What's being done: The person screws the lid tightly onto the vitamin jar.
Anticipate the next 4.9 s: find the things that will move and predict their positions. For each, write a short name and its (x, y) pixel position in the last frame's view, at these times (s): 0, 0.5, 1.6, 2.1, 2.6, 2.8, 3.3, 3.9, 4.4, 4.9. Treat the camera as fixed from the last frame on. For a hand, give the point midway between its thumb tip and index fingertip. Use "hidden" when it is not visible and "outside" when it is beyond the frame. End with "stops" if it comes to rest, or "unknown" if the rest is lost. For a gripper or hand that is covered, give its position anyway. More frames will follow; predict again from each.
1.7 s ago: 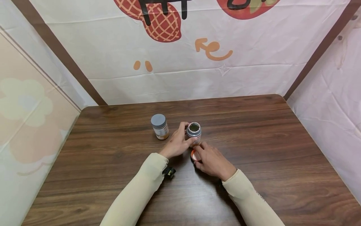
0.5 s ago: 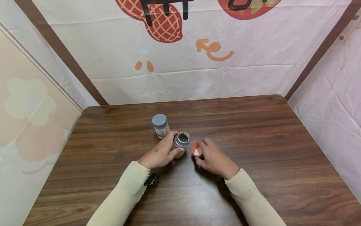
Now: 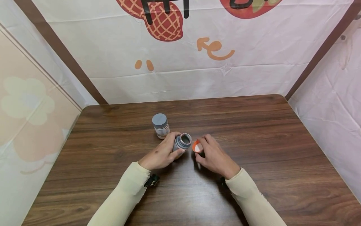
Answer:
left hand: (176, 142) (177, 144) (179, 146) stops
right hand: (189, 147) (191, 146) (188, 142) (183, 145) (183, 144) (182, 144) (182, 144) (183, 144) (181, 147) (181, 146)

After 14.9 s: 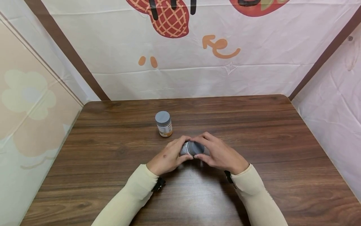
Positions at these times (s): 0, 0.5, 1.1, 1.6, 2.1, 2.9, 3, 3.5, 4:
grey vitamin jar: (184, 149) (185, 149) (186, 148) (187, 147) (189, 146) (197, 139) (199, 138) (203, 132) (204, 129)
grey lid with orange inside: (196, 148) (196, 147) (197, 146) (195, 143) (193, 138) (199, 131) (200, 129) (204, 123) (205, 120)
left hand: (185, 148) (185, 147) (186, 148) (184, 146) (184, 142) (190, 133) (191, 131) (194, 126) (194, 123)
right hand: (186, 149) (185, 147) (187, 147) (189, 152) (189, 151) (196, 144) (197, 143) (199, 142) (200, 138)

